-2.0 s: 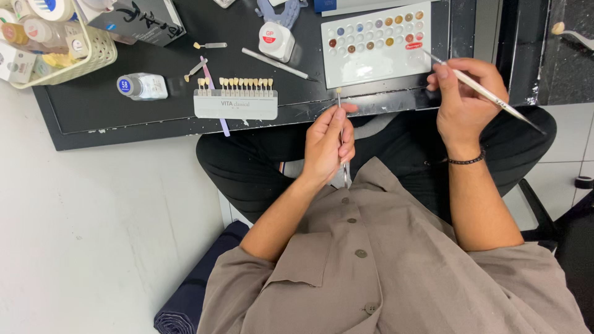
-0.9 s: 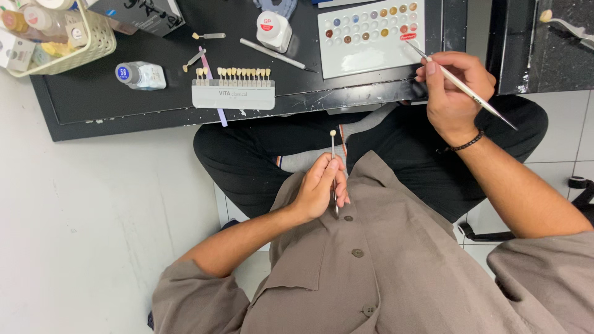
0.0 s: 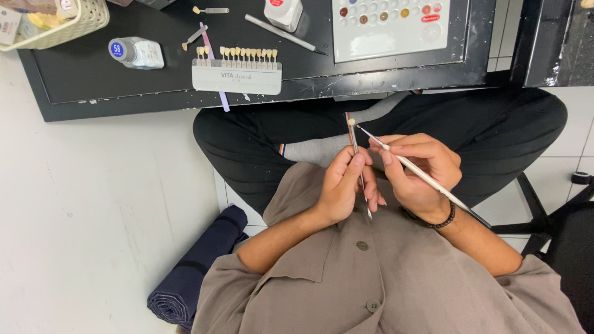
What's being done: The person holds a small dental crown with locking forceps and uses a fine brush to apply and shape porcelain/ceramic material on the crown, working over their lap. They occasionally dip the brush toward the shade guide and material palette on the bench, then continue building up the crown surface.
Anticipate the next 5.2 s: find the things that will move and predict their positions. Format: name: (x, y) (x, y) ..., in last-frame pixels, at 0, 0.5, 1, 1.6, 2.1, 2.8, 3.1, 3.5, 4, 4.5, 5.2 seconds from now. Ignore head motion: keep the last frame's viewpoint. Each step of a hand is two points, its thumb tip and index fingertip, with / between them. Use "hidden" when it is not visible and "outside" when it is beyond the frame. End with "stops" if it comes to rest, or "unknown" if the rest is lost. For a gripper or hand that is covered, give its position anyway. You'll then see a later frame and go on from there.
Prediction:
fine white-handled brush: (424, 176) (421, 183) (422, 184) (423, 182) (423, 183) (423, 184) (424, 187) (425, 184) (424, 185) (426, 187) (419, 189)
left hand: (357, 156)/(368, 164) (363, 160)/(376, 165) (363, 162)/(376, 167) (364, 160)/(377, 165) (364, 162)/(378, 166) stops
right hand: (385, 148)/(394, 145) (381, 152)/(394, 150) (380, 153)/(392, 150) (382, 150)/(396, 148) (383, 152)/(395, 149) (383, 153)/(395, 149) (382, 157)/(393, 152) (384, 151)/(395, 150) (383, 152)/(395, 152) (385, 152)/(396, 151) (379, 158)/(390, 153)

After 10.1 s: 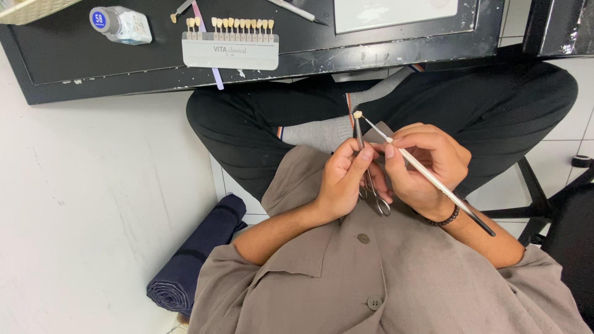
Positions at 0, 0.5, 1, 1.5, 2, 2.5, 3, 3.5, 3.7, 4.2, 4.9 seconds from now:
left hand: (366, 151)/(378, 155) (366, 152)/(378, 155) (366, 153)/(377, 157) (368, 153)/(380, 153) (367, 152)/(380, 153) (369, 153)/(380, 153) (369, 152)/(381, 153) (367, 152)/(385, 148) (366, 152)/(380, 135) (366, 148)/(378, 137) (367, 149)/(377, 132)

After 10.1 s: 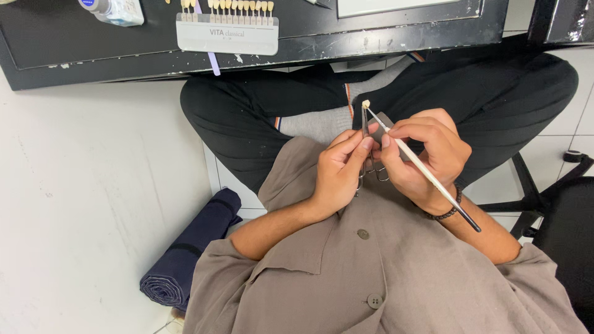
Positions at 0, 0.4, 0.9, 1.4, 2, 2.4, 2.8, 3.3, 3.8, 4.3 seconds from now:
fine white-handled brush: (423, 170) (453, 147) (439, 170) (443, 172) (441, 168) (437, 170) stops
left hand: (369, 142)/(379, 127) (362, 138)/(384, 138) (361, 141)/(382, 135) (361, 140)/(383, 135) (361, 140)/(384, 135) (358, 134)/(389, 141) stops
right hand: (385, 133)/(396, 132) (409, 122)/(417, 115) (392, 133)/(406, 130) (398, 132)/(411, 131) (397, 130)/(409, 127) (396, 133)/(410, 131) (389, 137)/(401, 135) (390, 133)/(404, 133) stops

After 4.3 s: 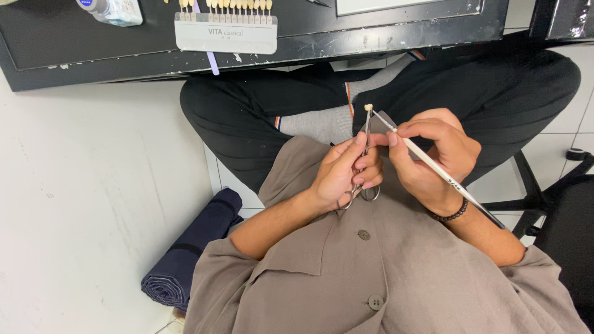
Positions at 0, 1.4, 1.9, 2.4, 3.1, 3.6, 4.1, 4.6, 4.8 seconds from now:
metal locking forceps with dental crown: (364, 156) (367, 159) (359, 158) (369, 161) (378, 165) (378, 165) (379, 165) (365, 159) (367, 159)
fine white-handled brush: (438, 170) (436, 166) (450, 166) (495, 150) (500, 172) (499, 172) (498, 169) (488, 165) (446, 162)
left hand: (359, 134)/(389, 140) (362, 142)/(392, 141) (358, 140)/(376, 151) (373, 161)/(391, 142) (374, 168)/(391, 148) (374, 168)/(392, 148) (374, 168)/(393, 149) (359, 140)/(389, 144) (360, 141)/(378, 140)
right hand: (390, 131)/(405, 130) (388, 130)/(400, 127) (401, 131)/(414, 128) (448, 141)/(453, 141) (449, 161)/(457, 155) (447, 163)/(454, 156) (451, 159)/(458, 152) (428, 142)/(441, 136) (402, 138)/(412, 132)

